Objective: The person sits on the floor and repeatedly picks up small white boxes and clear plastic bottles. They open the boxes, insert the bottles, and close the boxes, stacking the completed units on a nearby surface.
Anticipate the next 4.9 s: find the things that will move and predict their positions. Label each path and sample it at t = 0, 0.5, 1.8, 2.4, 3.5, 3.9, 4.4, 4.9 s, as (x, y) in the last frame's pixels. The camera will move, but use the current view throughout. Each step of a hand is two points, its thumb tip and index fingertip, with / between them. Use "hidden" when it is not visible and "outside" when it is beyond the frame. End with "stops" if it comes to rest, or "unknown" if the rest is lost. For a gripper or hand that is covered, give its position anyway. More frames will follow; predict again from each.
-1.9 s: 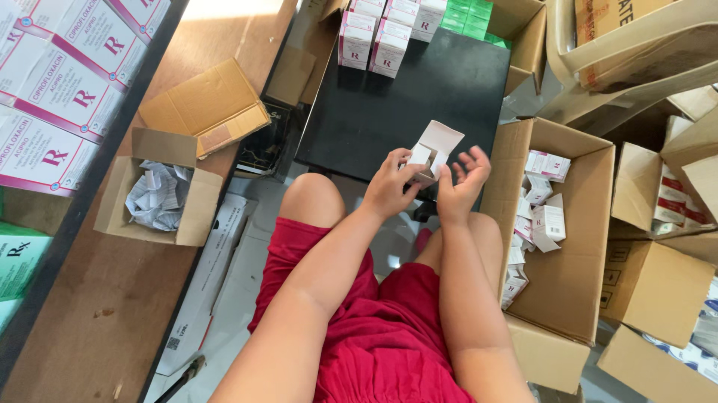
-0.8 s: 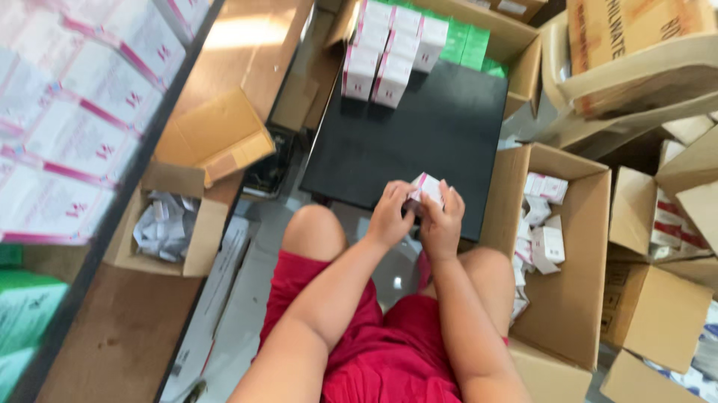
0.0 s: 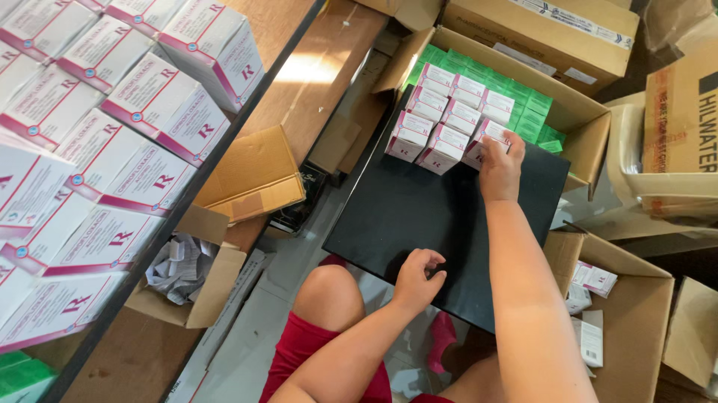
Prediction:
white and pink medicine box: (486, 143) (483, 139) (457, 142) stops
clear plastic bottle: hidden hidden hidden hidden outside (554, 317) (494, 270) (494, 262)
white and pink medicine box: hidden hidden hidden hidden (540, 367) (540, 367) (540, 367) (499, 360)
left hand: (443, 272)/(440, 260) (445, 274)/(441, 261) (529, 370)/(537, 365) outside outside (531, 307)/(523, 276) (470, 273)/(457, 241) (464, 271)/(460, 245)
right hand: (485, 150)/(484, 138) (462, 161)/(488, 130) outside outside outside outside (512, 369)/(538, 362) (493, 373)/(498, 358)

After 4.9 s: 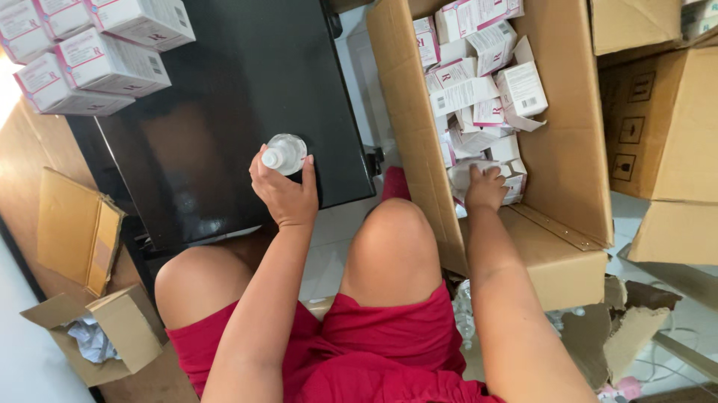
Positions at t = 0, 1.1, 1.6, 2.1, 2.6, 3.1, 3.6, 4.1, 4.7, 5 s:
clear plastic bottle: (285, 154) (283, 160) (233, 178) stops
white and pink medicine box: (468, 177) (482, 187) (496, 238) (240, 286) (256, 273) (254, 273) (251, 285) (243, 264) (241, 259) (240, 253)
left hand: (310, 161)/(263, 151) (311, 163)/(266, 154) (277, 181)/(190, 175) (253, 301)/(208, 287) (266, 294)/(216, 283) (277, 294)/(237, 298) (275, 327)/(266, 340) (257, 296)/(215, 294) (248, 287)/(226, 291) (247, 278)/(224, 274)
right hand: (477, 187)/(477, 168) (470, 201)/(488, 184) (464, 229)/(535, 216) (269, 261)/(262, 225) (297, 242)/(282, 212) (286, 241)/(276, 212) (293, 225)/(252, 223) (282, 236)/(257, 204) (275, 242)/(245, 209) (262, 251)/(243, 206)

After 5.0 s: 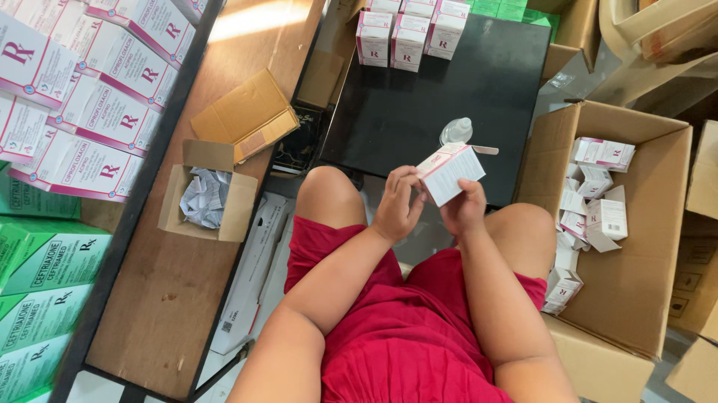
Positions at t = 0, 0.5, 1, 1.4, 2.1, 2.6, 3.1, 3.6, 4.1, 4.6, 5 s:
white and pink medicine box: (450, 174) (442, 158) (430, 167) (430, 167) (430, 167) (430, 167) (449, 167) (435, 172) (419, 164) (419, 170) (439, 169)
folded paper leaflet: hidden hidden hidden hidden hidden (183, 222) (368, 182) (404, 134) (391, 130) (389, 137) (397, 144)
left hand: (423, 196)/(420, 182) (422, 203)/(414, 160) (394, 188)/(366, 153) (229, 193)/(206, 183) (202, 225)/(193, 219) (194, 223)/(158, 211) (377, 195)/(372, 180) (422, 159)/(421, 153) (408, 152)/(411, 148) (409, 176)/(410, 151) (395, 157)/(416, 154)
right hand: (463, 181)/(451, 155) (420, 180)/(450, 157) (425, 242)/(429, 234) outside outside (427, 205)/(429, 195) (430, 188)/(472, 160) (444, 193)/(459, 157) (450, 176)/(457, 161) (443, 187)/(457, 173) (473, 165)/(483, 170)

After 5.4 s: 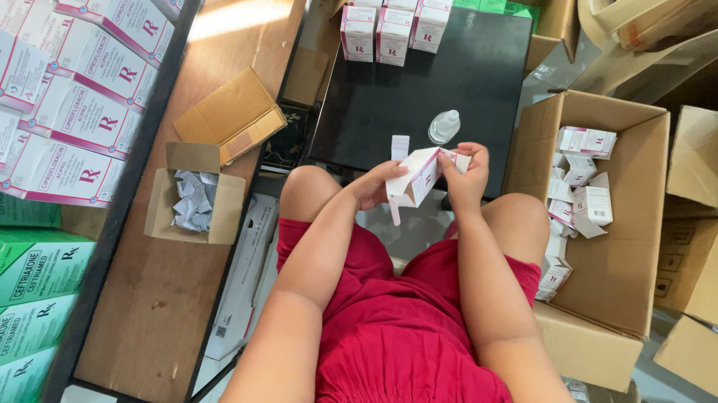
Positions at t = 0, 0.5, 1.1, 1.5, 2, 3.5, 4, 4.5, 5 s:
clear plastic bottle: (443, 128) (443, 128) (443, 128) (443, 128) (443, 128) (443, 128) (443, 128) (438, 132) (460, 152)
white and pink medicine box: (416, 177) (401, 144) (402, 143) (400, 140) (400, 144) (414, 146) (401, 145) (399, 134) (398, 132)
folded paper leaflet: (399, 148) (370, 128) (376, 119) (376, 118) (376, 117) (388, 128) (380, 129) (373, 117) (373, 154)
left hand: (402, 169)/(413, 169) (386, 149)/(401, 138) (392, 159)/(402, 139) (390, 158)/(399, 137) (399, 167)/(401, 138) (410, 177)/(392, 128) (406, 168)/(381, 138) (414, 163)/(376, 124) (375, 162)/(361, 133)
right hand: (442, 155)/(459, 146) (399, 189)/(406, 175) (407, 188)/(416, 169) (414, 181)/(420, 173) (417, 179)/(424, 168) (407, 186)/(422, 153) (395, 169)/(426, 129) (427, 153)/(443, 114) (461, 146)/(488, 131)

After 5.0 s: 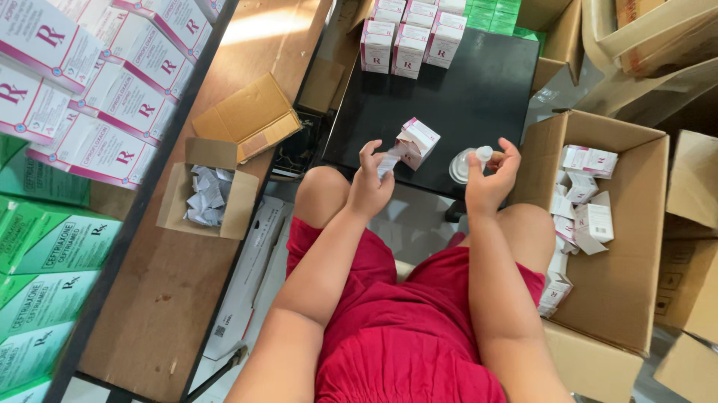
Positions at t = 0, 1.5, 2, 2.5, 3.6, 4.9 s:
clear plastic bottle: (469, 166) (416, 186) (413, 187) (417, 185) (411, 196) (434, 171)
white and pink medicine box: (416, 142) (416, 142) (416, 142) (416, 142) (431, 149) (418, 137)
folded paper leaflet: (387, 163) (403, 190) (403, 189) (413, 190) (410, 204) (428, 179)
left hand: (388, 171)/(377, 143) (410, 194)/(413, 167) (403, 200)/(415, 163) (416, 191)/(411, 164) (416, 162)/(419, 134) (411, 168)/(396, 124)
right hand: (471, 159)/(497, 146) (424, 196)/(425, 175) (430, 186)/(425, 186) (434, 189)/(425, 190) (401, 217)/(418, 187) (426, 180)/(436, 156)

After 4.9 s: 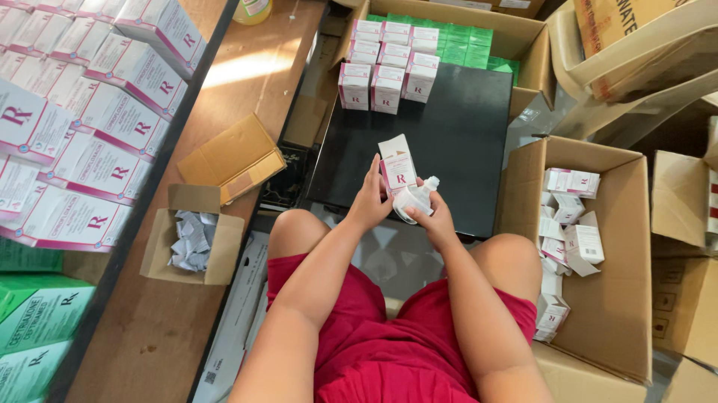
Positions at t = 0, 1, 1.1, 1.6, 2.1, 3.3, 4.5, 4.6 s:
clear plastic bottle: (415, 200) (417, 208) (409, 211) (425, 198) (414, 191) (405, 187) (403, 193) (404, 195)
white and pink medicine box: (397, 168) (388, 178) (393, 178) (401, 182) (401, 186) stops
left hand: (393, 197)/(375, 156) (393, 211)/(397, 196) (394, 207)/(403, 190) (401, 213)/(389, 196) (407, 215)/(395, 188) (401, 207)/(388, 189) (400, 210)/(391, 184) (401, 214)/(394, 187)
right hand: (409, 209)/(416, 184) (421, 216)/(412, 197) (409, 224)/(405, 201) (412, 208)/(426, 185) (396, 202)/(422, 184) (396, 198)/(416, 174) (418, 191)/(413, 181) (420, 186)/(415, 181)

